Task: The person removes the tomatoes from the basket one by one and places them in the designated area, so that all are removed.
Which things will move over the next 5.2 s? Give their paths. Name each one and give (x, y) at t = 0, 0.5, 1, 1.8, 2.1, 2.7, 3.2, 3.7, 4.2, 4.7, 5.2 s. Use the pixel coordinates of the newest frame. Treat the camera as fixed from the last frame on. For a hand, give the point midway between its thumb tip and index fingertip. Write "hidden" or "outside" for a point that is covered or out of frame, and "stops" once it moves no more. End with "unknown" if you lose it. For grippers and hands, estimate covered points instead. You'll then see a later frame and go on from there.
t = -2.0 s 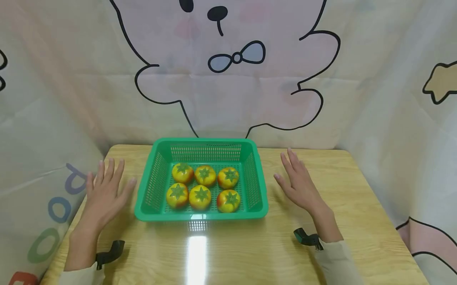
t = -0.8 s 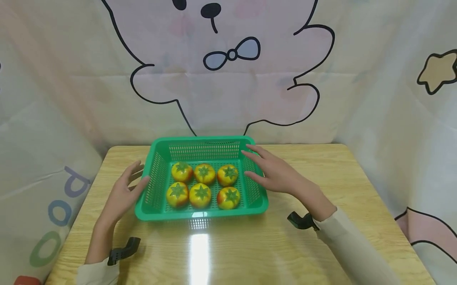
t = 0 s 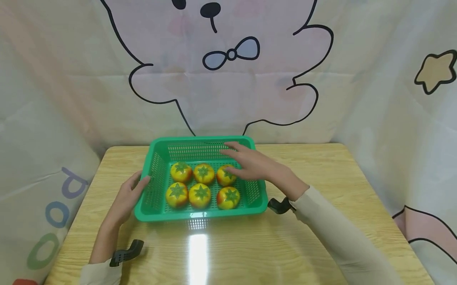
yellow-red tomato: (226, 175) (226, 175) (226, 175) (225, 175) (226, 175) (226, 175) (228, 173) (229, 172) (230, 171) (235, 169) (242, 163)
right hand: (225, 161) (224, 173) (222, 178) (223, 178) (222, 179) (223, 178) (225, 173) (227, 173) (228, 174) (233, 171) (240, 165)

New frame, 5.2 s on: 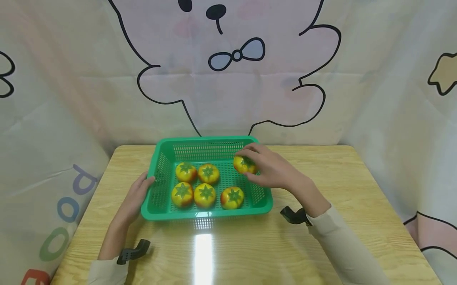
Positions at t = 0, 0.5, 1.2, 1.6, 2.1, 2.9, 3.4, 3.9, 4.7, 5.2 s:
yellow-red tomato: (246, 164) (259, 160) (272, 158) (276, 158) (279, 162) (278, 169) stops
right hand: (244, 166) (257, 162) (269, 159) (275, 158) (279, 162) (277, 168) stops

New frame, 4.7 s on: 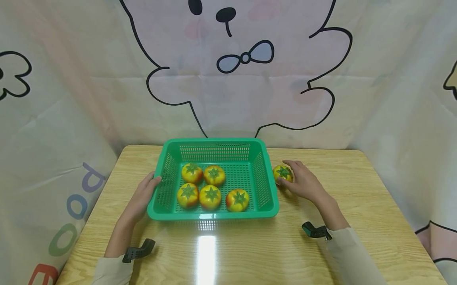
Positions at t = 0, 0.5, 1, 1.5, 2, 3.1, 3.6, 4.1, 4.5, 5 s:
right hand: (284, 171) (283, 173) (281, 171) (281, 169) (280, 166) (252, 179) (240, 188) (235, 199) (235, 204) (236, 204)

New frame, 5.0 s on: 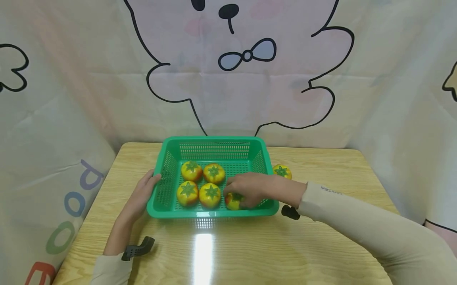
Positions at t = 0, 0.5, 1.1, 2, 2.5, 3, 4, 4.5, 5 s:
yellow-red tomato: (236, 199) (236, 199) (234, 198) (236, 193) (235, 189) (235, 187) (239, 183) (249, 177) (252, 175)
right hand: (236, 202) (234, 202) (232, 201) (235, 195) (234, 192) (233, 191) (237, 186) (246, 181) (249, 179)

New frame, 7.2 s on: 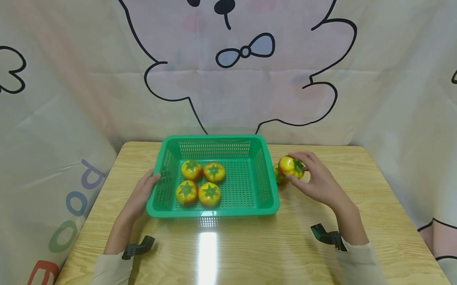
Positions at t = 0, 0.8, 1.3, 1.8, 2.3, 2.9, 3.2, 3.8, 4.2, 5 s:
yellow-red tomato: (291, 167) (307, 172) (306, 172) (306, 175) (304, 174) stops
right hand: (291, 168) (306, 171) stops

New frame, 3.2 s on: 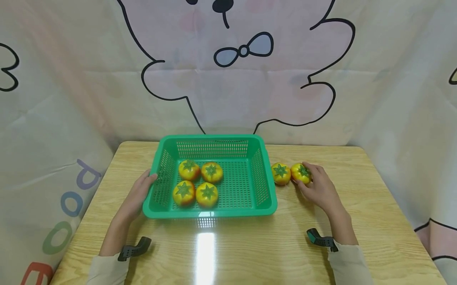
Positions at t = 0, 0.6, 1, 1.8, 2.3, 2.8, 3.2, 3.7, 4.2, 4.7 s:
right hand: (305, 174) (305, 174) (305, 173) (304, 172) (300, 167) (288, 163) (280, 162) (271, 158) (259, 157) (248, 158)

